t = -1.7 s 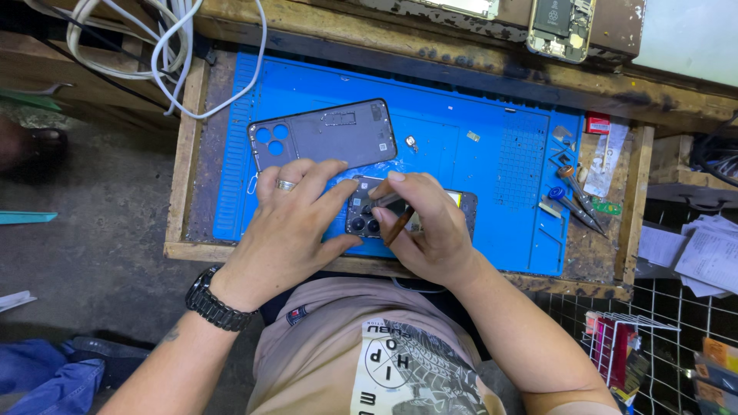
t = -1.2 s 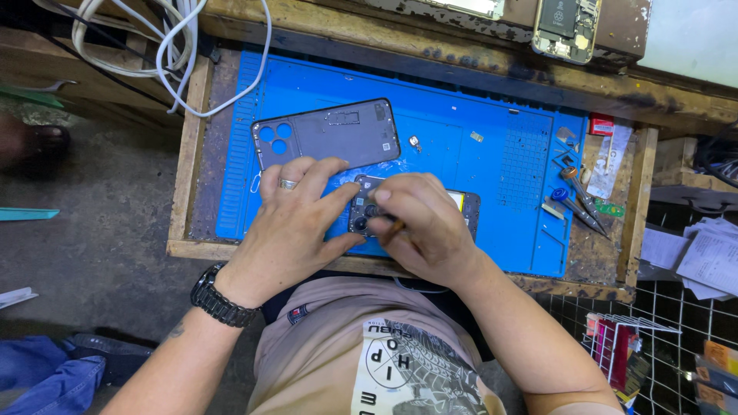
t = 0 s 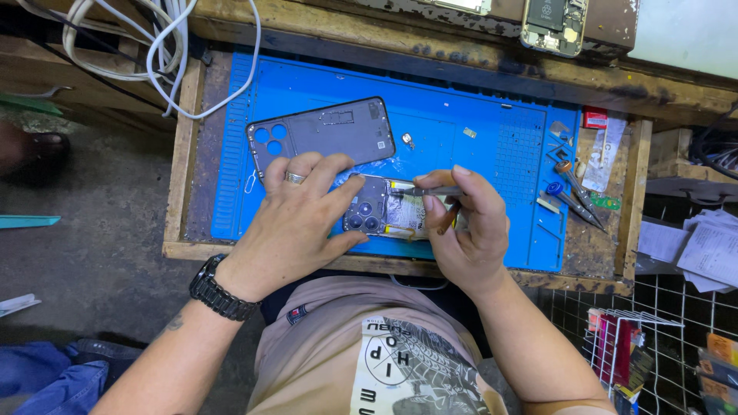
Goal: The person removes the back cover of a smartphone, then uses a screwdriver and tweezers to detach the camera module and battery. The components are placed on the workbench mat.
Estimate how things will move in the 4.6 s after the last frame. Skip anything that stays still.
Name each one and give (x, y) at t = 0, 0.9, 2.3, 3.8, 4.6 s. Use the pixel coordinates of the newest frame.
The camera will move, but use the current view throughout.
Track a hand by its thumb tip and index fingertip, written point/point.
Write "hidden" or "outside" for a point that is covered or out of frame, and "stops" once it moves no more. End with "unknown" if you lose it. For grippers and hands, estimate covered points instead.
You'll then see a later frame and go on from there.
gray metal precision screwdriver: (431, 191) (400, 194) (583, 233) stops
brown-handled pry blade: (447, 219) (408, 218) (396, 264) (379, 257) (380, 257)
right hand: (426, 201)/(457, 170) (401, 207)/(410, 179) (398, 282)/(399, 267) (374, 287)/(373, 271) (376, 283)/(374, 269)

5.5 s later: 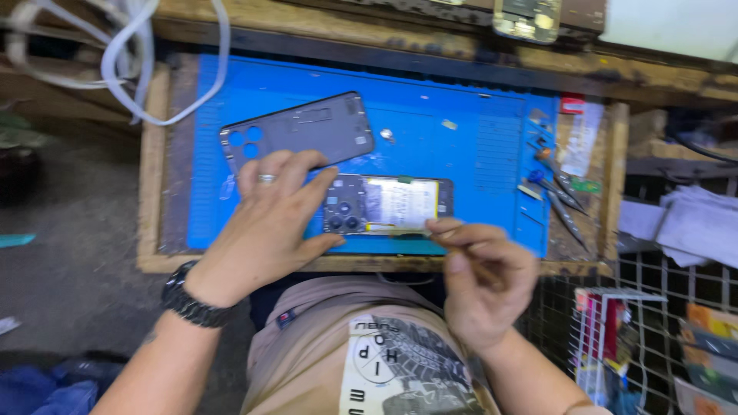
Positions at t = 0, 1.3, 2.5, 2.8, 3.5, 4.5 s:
gray metal precision screwdriver: (566, 220) (417, 210) (351, 206) (389, 199) (467, 185) (456, 189)
brown-handled pry blade: (461, 250) (445, 229) hidden hidden (487, 202) (467, 202)
left hand: (335, 244)/(332, 172) (344, 245)/(335, 171) (345, 245)/(341, 172) (346, 246)/(341, 172) (354, 244)/(357, 181) (320, 195)/(319, 165)
right hand: (452, 255)/(481, 245) (418, 219)/(445, 196) (358, 228)/(350, 193) (361, 225)/(349, 204) (458, 190)/(503, 160) (435, 196)/(468, 156)

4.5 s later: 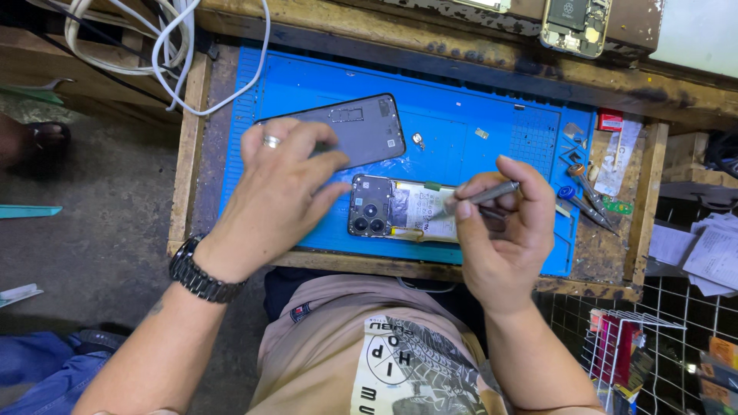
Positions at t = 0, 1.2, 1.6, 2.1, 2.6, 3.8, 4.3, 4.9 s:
gray metal precision screwdriver: (480, 198) (433, 200) (385, 225) (382, 224) hidden (407, 229) (414, 233) (422, 243)
brown-handled pry blade: (491, 213) (463, 221) hidden hidden hidden (431, 249) (439, 254) (453, 266)
left hand: (342, 193)/(344, 163) (364, 246)/(367, 189) (363, 246)/(366, 190) (363, 247)/(366, 189) (362, 238)/(364, 189) (361, 246)/(363, 200) (366, 243)/(363, 230) (361, 237)/(360, 231)
right hand: (458, 204)/(496, 167) (430, 200)/(451, 178) (385, 226)/(395, 208) (380, 228)/(391, 212) (375, 250)/(354, 225) (398, 237)/(418, 206) (405, 240)/(428, 212) (418, 248)/(447, 223)

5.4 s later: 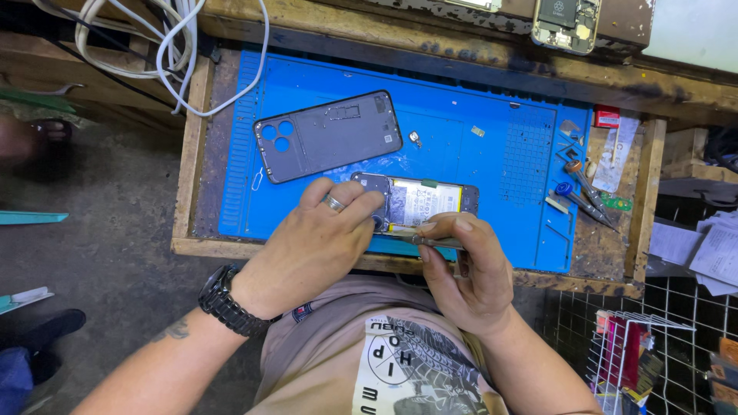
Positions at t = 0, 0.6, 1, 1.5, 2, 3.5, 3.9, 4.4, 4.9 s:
gray metal precision screwdriver: (431, 241) (437, 241) (430, 240) (433, 244) (441, 247) (487, 228) (463, 218) (436, 206) (412, 196)
left hand: (359, 240)/(358, 233) (353, 239)/(360, 223) (358, 235)/(359, 231) (359, 245)/(354, 239) (355, 235)/(358, 224) (361, 226)/(363, 209) (367, 241)/(373, 185) (370, 242)/(370, 176) (373, 243)/(373, 176)
right hand: (426, 248)/(457, 219) (432, 250)/(468, 223) (424, 249)/(456, 222) (427, 252)/(460, 226) (434, 254)/(472, 228) (474, 227)/(513, 193) (404, 212)/(410, 175) (396, 213)/(402, 175) (395, 197)/(395, 171)

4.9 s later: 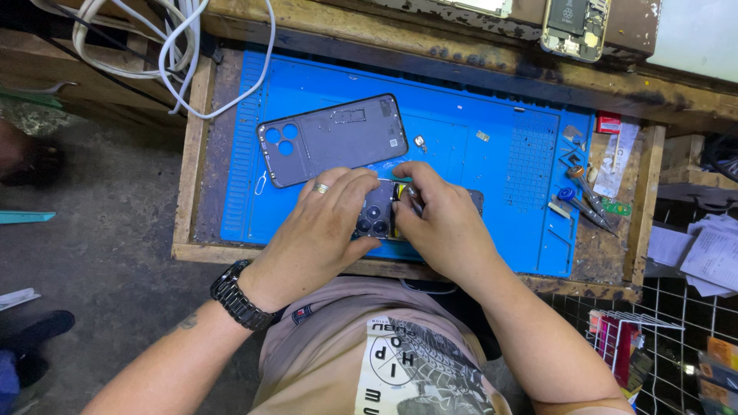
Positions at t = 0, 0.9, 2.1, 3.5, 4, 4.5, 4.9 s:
gray metal precision screwdriver: (414, 199) (447, 194) (395, 237) (396, 244) (383, 233) (392, 233) (399, 233)
left hand: (375, 247)/(376, 179) (367, 245)/(384, 185) (353, 242)/(385, 186) (351, 240)/(384, 185) (354, 241)/(385, 185) (347, 237)/(381, 187) (354, 241)/(384, 188)
right hand: (397, 201)/(396, 174) (437, 195)/(427, 171) (389, 234)/(401, 227) (396, 244)/(402, 224) (385, 238)/(388, 215) (370, 256)/(354, 239) (404, 241)/(414, 213)

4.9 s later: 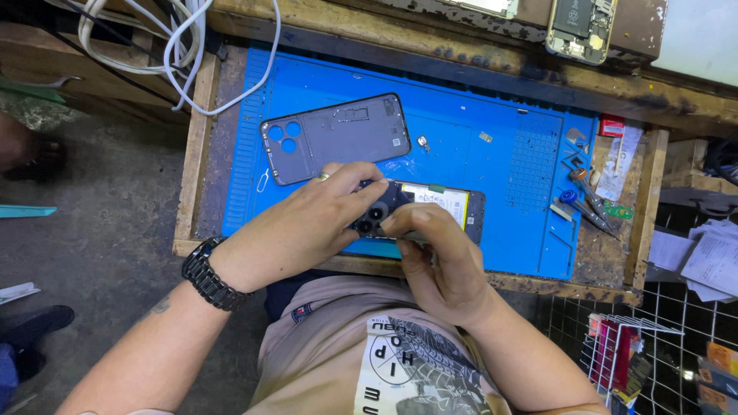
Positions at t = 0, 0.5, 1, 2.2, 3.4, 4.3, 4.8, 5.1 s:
gray metal precision screwdriver: (401, 232) (454, 228) (499, 218) (566, 226) (587, 226) stops
dark camera module cover plate: (376, 209) (376, 209) (325, 140) (315, 136) stops
left hand: (355, 240)/(386, 187) (358, 241)/(389, 189) (311, 178)/(311, 127) (363, 246)/(375, 192) (368, 246)/(370, 199) stops
right hand: (405, 240)/(417, 213) (451, 237)/(495, 204) (488, 224)/(544, 197) (555, 235)/(562, 202) (413, 207)/(394, 198) (384, 196)/(387, 197) (432, 203)/(430, 192) (422, 232)/(409, 212)

